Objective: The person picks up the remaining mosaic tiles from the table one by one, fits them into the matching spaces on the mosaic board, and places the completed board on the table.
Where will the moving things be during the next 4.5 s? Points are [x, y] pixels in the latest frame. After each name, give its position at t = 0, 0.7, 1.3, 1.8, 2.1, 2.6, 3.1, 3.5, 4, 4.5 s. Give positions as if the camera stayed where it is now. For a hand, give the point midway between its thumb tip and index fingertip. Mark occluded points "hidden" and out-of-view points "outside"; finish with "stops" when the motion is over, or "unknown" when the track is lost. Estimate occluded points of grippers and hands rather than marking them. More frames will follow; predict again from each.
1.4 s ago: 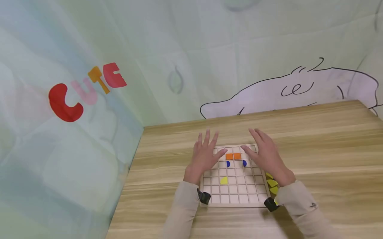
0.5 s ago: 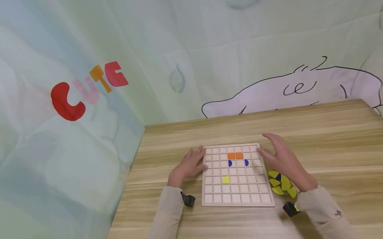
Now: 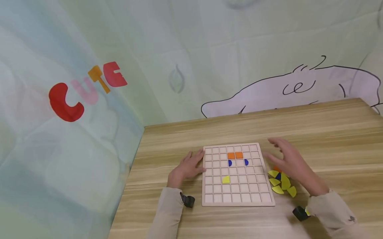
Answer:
yellow quarter-circle tile: [274, 173] [274, 173] [274, 173] [272, 172] [271, 168] [265, 162] [249, 164] [238, 170] [233, 177] [233, 178]
right hand: [257, 146] [263, 166] [263, 173] [262, 172] [261, 168] [256, 161] [242, 164] [232, 169] [226, 175] [225, 176]

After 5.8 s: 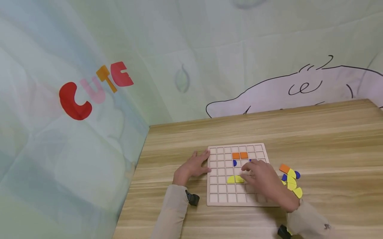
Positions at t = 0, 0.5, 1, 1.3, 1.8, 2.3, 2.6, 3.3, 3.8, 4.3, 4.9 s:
yellow quarter-circle tile: [280, 182] [280, 182] [280, 182] [280, 182] [280, 182] [278, 182] [277, 182] [263, 175] [242, 178] [228, 187] [229, 188]
right hand: [233, 173] [253, 174] [266, 182] [270, 183] [271, 183] [269, 182] [268, 182] [254, 174] [234, 178] [223, 183] [220, 188]

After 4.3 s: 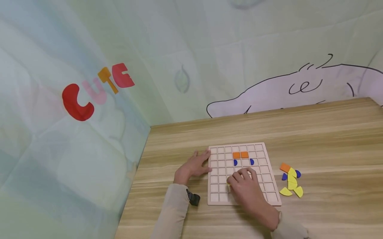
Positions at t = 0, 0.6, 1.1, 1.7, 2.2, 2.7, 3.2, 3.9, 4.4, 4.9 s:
right hand: [223, 182] [221, 188] [222, 189] [225, 186] [225, 185] [224, 185] [225, 185] [231, 182] [250, 180] [277, 183]

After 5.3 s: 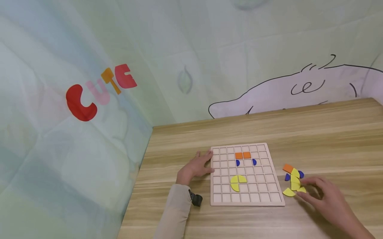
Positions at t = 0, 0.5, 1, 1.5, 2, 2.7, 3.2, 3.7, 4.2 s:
yellow quarter-circle tile: [302, 190] [302, 190] [301, 191] [302, 192] [301, 192] [301, 193] [303, 192] [299, 187] [280, 179]
right hand: [287, 187] [289, 189] [290, 190] [291, 191] [290, 192] [291, 192] [293, 191] [290, 187] [272, 179]

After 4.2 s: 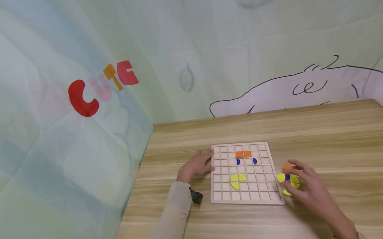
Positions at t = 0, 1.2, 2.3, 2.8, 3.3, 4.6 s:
yellow quarter-circle tile: [281, 178] [244, 181] [243, 185] stops
right hand: [273, 178] [237, 182] [238, 187] [238, 186] [251, 175] [277, 176]

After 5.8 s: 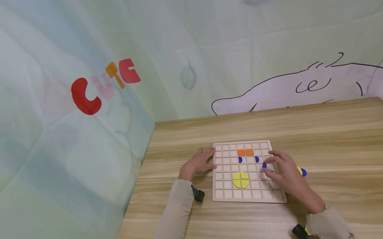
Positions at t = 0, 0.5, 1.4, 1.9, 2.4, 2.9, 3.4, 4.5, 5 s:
blue semicircle tile: [264, 165] [254, 165] [244, 166] stops
yellow quarter-circle tile: [291, 191] [291, 191] [291, 191] [291, 191] [291, 191] [291, 191] [291, 191] [289, 189] [281, 182]
right hand: [255, 166] [245, 166] [234, 167] [233, 166] [236, 167] [240, 165] [263, 164] [280, 190] [273, 183]

